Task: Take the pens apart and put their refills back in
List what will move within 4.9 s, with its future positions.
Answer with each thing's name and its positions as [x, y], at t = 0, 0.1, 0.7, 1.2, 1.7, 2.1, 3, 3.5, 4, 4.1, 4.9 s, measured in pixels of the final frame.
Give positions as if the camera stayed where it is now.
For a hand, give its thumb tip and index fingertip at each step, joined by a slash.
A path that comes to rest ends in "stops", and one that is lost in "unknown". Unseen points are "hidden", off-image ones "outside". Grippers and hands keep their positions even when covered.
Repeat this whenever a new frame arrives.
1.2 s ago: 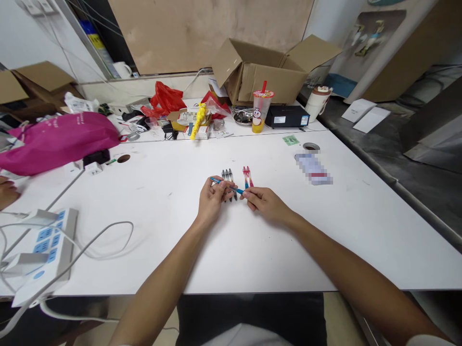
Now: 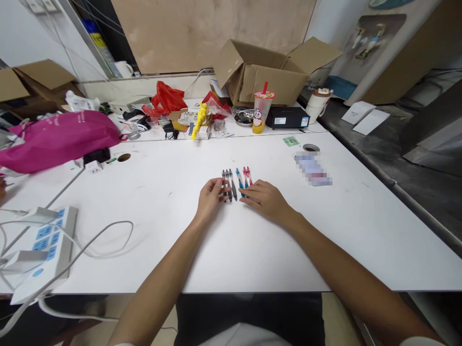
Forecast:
gray gel pen: [233, 185] [233, 185] [233, 185] [233, 185] [228, 186] [230, 187] [225, 190] [228, 182] [227, 181] [226, 182] [213, 179]
gray pen grip section: [235, 194] [235, 194] [235, 194] [235, 194] [235, 194] [240, 193] [241, 192] [243, 187] [246, 187] [246, 187] [263, 183]
left hand: [222, 179]/[225, 182] [223, 180]/[226, 183] [224, 181]/[226, 184] [224, 180]/[225, 183] [223, 180]/[225, 183] [223, 179]/[225, 183] [228, 180]/[228, 183] [227, 178]/[228, 183] [224, 178]/[226, 184] [224, 178]/[226, 184] [210, 176]/[212, 182]
right hand: [242, 201]/[235, 194] [241, 200]/[236, 195] [241, 199]/[238, 198] [241, 198]/[238, 197] [237, 202]/[231, 190] [240, 192]/[234, 187] [243, 193]/[243, 202] [246, 190]/[246, 189] [247, 189]/[246, 181] [248, 189]/[245, 184] [254, 183]/[251, 182]

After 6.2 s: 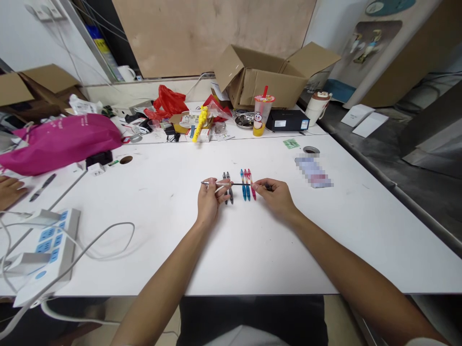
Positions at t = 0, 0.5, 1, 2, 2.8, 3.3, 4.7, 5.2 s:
gray gel pen: [217, 184] [211, 183] [220, 184] [228, 186] [229, 188] [230, 188] [229, 192] [232, 197]
gray pen grip section: [268, 186] [271, 186] [261, 189] [251, 191] [246, 190] [245, 192] [234, 204] [237, 209]
black ink refill: [243, 184] [245, 183] [233, 187] hidden hidden hidden hidden hidden
left hand: [214, 177]/[215, 182] [206, 176]/[210, 180] [218, 178]/[220, 184] [227, 181]/[228, 185] [227, 181]/[226, 185] [228, 181]/[226, 184] [223, 181]/[216, 173] [226, 183]/[219, 178]
right hand: [253, 185]/[253, 188] [255, 184]/[256, 187] [252, 186]/[246, 187] [249, 190]/[247, 193] [250, 191]/[251, 197] [249, 191]/[249, 199] [248, 195]/[240, 194] [244, 205]/[236, 195]

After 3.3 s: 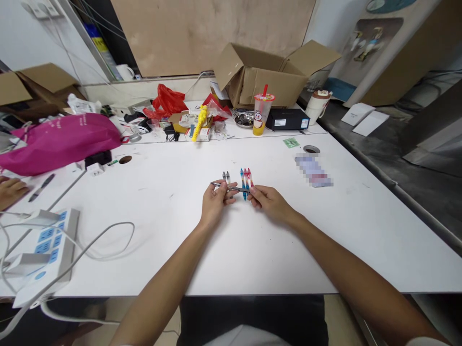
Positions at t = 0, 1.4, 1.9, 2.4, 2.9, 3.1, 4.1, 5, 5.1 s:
gray gel pen: [230, 187] [229, 192] [231, 197] [234, 191] [241, 186] stops
gray gel pen: [229, 179] [229, 179] [229, 179] [229, 179] [229, 179] [229, 179] [234, 184] [250, 186] [250, 184]
gray pen grip section: [245, 191] [234, 204] [237, 209] [236, 203] [240, 194] [240, 193] hidden [242, 194] [242, 194]
left hand: [228, 181]/[226, 183] [223, 180]/[216, 172] [226, 182]/[219, 178] [225, 183]/[217, 174] [225, 184]/[225, 184] stops
right hand: [249, 191]/[249, 198] [248, 195]/[240, 193] [244, 204]/[236, 195] [240, 212]/[230, 201] [240, 200]/[236, 195] [241, 198]/[237, 195] [234, 204]/[226, 201] [248, 189]/[244, 184] [251, 187]/[248, 182]

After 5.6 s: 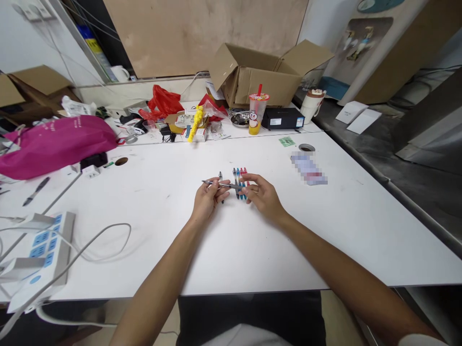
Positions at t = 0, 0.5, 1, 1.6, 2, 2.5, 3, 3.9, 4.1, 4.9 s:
gray gel pen: [224, 185] [227, 186] [225, 186] [223, 186] [221, 187] [215, 185] [206, 184] [213, 183] [212, 183] [202, 182]
gray pen grip section: [238, 187] [238, 194] [240, 189] [242, 189] [245, 191] [250, 188] [257, 180] [261, 187] [262, 186] [267, 184]
left hand: [220, 180]/[219, 181] [224, 181]/[223, 185] [224, 181]/[222, 184] [219, 181]/[220, 185] [220, 181]/[219, 185] [214, 179]/[213, 185] [204, 179]/[204, 181] [214, 179]/[212, 181] [212, 178]/[210, 180] [201, 176]/[202, 179]
right hand: [243, 188]/[241, 181] [238, 195]/[241, 206] [241, 190]/[242, 192] [240, 192]/[241, 191] [240, 192]/[241, 189] [243, 190]/[241, 188] [259, 180]/[253, 179] [246, 186]/[247, 190] [247, 185]/[248, 188] [251, 182]/[251, 184]

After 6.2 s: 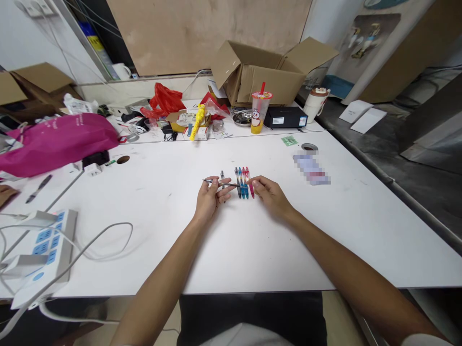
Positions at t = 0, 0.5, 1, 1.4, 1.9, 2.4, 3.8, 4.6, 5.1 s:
gray gel pen: [219, 183] [219, 183] [220, 184] [229, 187] [229, 187] [230, 185] [231, 188] [228, 189] [226, 195]
gray pen grip section: [261, 186] [258, 191] [257, 192] [251, 193] [245, 190] [246, 189] [244, 194] [239, 198] [232, 207]
right hand: [251, 184]/[246, 187] [247, 192]/[242, 190] [246, 193]/[240, 189] [246, 194]/[243, 187] [246, 192]/[245, 193] [246, 191]/[247, 193] [243, 195]/[242, 203] [243, 193]/[240, 197] [246, 192]/[242, 193]

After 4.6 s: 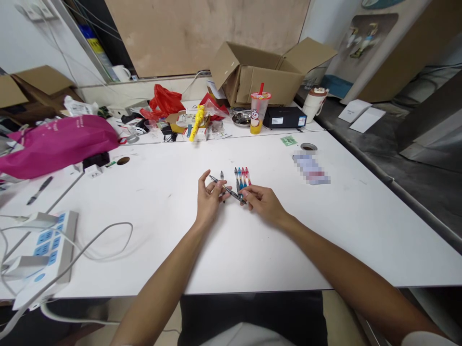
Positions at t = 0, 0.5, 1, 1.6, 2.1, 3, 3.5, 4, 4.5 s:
gray gel pen: [227, 189] [225, 195] [227, 193] [234, 185] [233, 184] [234, 180] stops
gray gel pen: [222, 178] [222, 178] [222, 178] [219, 186] [218, 185] [226, 186] stops
gray pen grip section: [239, 198] [232, 207] [234, 207] [235, 195] [235, 194] hidden hidden hidden hidden
left hand: [222, 182]/[212, 173] [222, 182]/[216, 176] [224, 182]/[215, 171] [221, 192]/[221, 192] [217, 187]/[214, 179] [229, 184]/[226, 181] [227, 180]/[226, 184] stops
right hand: [243, 193]/[240, 197] [245, 192]/[241, 193] [235, 217]/[225, 204] [234, 201]/[230, 193] [236, 200]/[231, 194] [240, 193]/[244, 207] [241, 197]/[245, 207] [243, 191]/[241, 189] [243, 192]/[241, 190]

